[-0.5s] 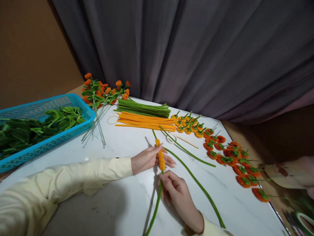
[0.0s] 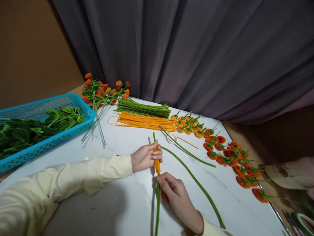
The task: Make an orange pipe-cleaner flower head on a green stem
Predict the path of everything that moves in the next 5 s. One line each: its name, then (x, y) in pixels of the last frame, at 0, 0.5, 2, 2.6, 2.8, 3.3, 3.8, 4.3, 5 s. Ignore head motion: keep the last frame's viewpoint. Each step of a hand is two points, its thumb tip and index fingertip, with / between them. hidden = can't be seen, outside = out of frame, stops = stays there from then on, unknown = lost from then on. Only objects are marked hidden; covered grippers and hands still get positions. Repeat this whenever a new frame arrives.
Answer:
green pipe cleaner: (159, 186) (153, 177) (155, 174) (155, 172) (155, 171) (156, 175) (155, 170) (155, 172) (156, 169)
right hand: (157, 176)/(158, 189) (152, 184)/(157, 196) (155, 185)/(161, 197) (154, 184)/(159, 195) (154, 184)/(162, 196) (156, 181)/(162, 194) (154, 183)/(161, 196) (155, 182)/(161, 194) (156, 181)/(161, 194)

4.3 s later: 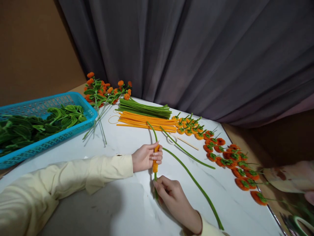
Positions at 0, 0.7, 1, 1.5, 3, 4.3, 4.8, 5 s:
orange pipe-cleaner coil: (156, 159) (156, 160) (156, 161) (155, 160) (154, 161) (163, 156) stops
green pipe cleaner: (155, 172) (156, 169) (156, 168) (155, 166) (153, 164) (163, 152) (165, 145) (167, 143)
left hand: (160, 142)/(159, 150) (161, 143)/(161, 151) (161, 143)/(162, 151) (160, 142)/(162, 150) (161, 141)/(157, 152) (164, 148)/(171, 155) (165, 151)/(166, 158) (165, 152)/(165, 159)
right hand: (155, 182)/(160, 194) (155, 181)/(160, 194) (155, 181)/(159, 193) (154, 186)/(158, 194) (152, 186)/(155, 191) (158, 178)/(162, 185) stops

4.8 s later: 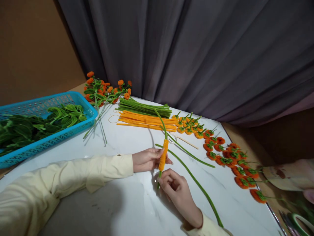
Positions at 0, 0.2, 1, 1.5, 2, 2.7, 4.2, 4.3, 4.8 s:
orange pipe-cleaner coil: (163, 155) (163, 156) (157, 154) (152, 157) (152, 159) (150, 160) (155, 177) (151, 178) (141, 179)
green pipe cleaner: (165, 144) (167, 142) (161, 142) (164, 142) (166, 150) (167, 156) (171, 176) (169, 177) (156, 182)
left hand: (165, 150)/(166, 157) (165, 151)/(166, 158) (161, 141)/(165, 154) (163, 141)/(160, 150) (165, 146)/(161, 152) (167, 151)/(161, 155) (175, 174)/(168, 172) (175, 175)/(168, 172) (153, 186)/(147, 179)
right hand: (159, 178)/(162, 184) (158, 178)/(161, 184) (171, 143)/(163, 133) (168, 132)/(168, 133) (181, 150)/(174, 150) (182, 171)/(173, 176) (156, 201)/(151, 200) (156, 201)/(151, 201) (151, 204)/(146, 206)

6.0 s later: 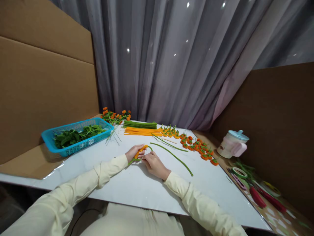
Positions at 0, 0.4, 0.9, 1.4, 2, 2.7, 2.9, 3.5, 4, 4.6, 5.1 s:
orange pipe-cleaner coil: (140, 151) (140, 148) (138, 147) (137, 147) (138, 146) (142, 144) stops
green pipe cleaner: (150, 147) (148, 147) (145, 146) (145, 146) (145, 141) (148, 140) stops
left hand: (146, 144)/(146, 150) (143, 144)/(143, 148) (142, 144)/(141, 146) (141, 143)/(140, 145) (141, 140)/(142, 144) (145, 145)/(143, 149) stops
right hand: (143, 160)/(142, 162) (141, 161)/(142, 165) (139, 160)/(140, 164) (138, 161)/(139, 165) (144, 156)/(143, 159) (149, 154)/(148, 156) stops

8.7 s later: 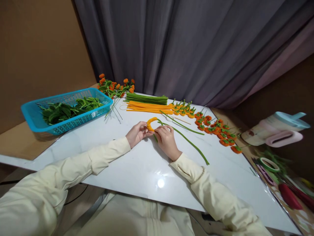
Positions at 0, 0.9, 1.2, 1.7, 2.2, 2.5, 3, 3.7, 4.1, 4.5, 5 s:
orange pipe-cleaner coil: (149, 123) (148, 123) (149, 124) (146, 126) (145, 127) (145, 127) (150, 131) (151, 131) (149, 132) stops
green pipe cleaner: (159, 121) (159, 121) (159, 121) (157, 123) (156, 124) (156, 125) (152, 133) stops
left hand: (147, 124)/(148, 125) (146, 125)/(148, 125) (146, 122)/(148, 125) (148, 119)/(151, 126) (147, 119)/(148, 125) (149, 119)/(148, 127) (153, 126)/(149, 135) (153, 128)/(150, 138) (154, 128)/(149, 135) (156, 129)/(149, 134) (156, 130)/(150, 134)
right hand: (155, 132)/(154, 133) (157, 132)/(154, 134) (156, 132)/(152, 135) (153, 134)/(150, 137) (152, 135)/(150, 134) (150, 136)/(150, 136) (154, 135)/(150, 131) (155, 135)/(149, 136) (156, 136)/(149, 136) (157, 137)/(152, 141) (158, 138)/(156, 140)

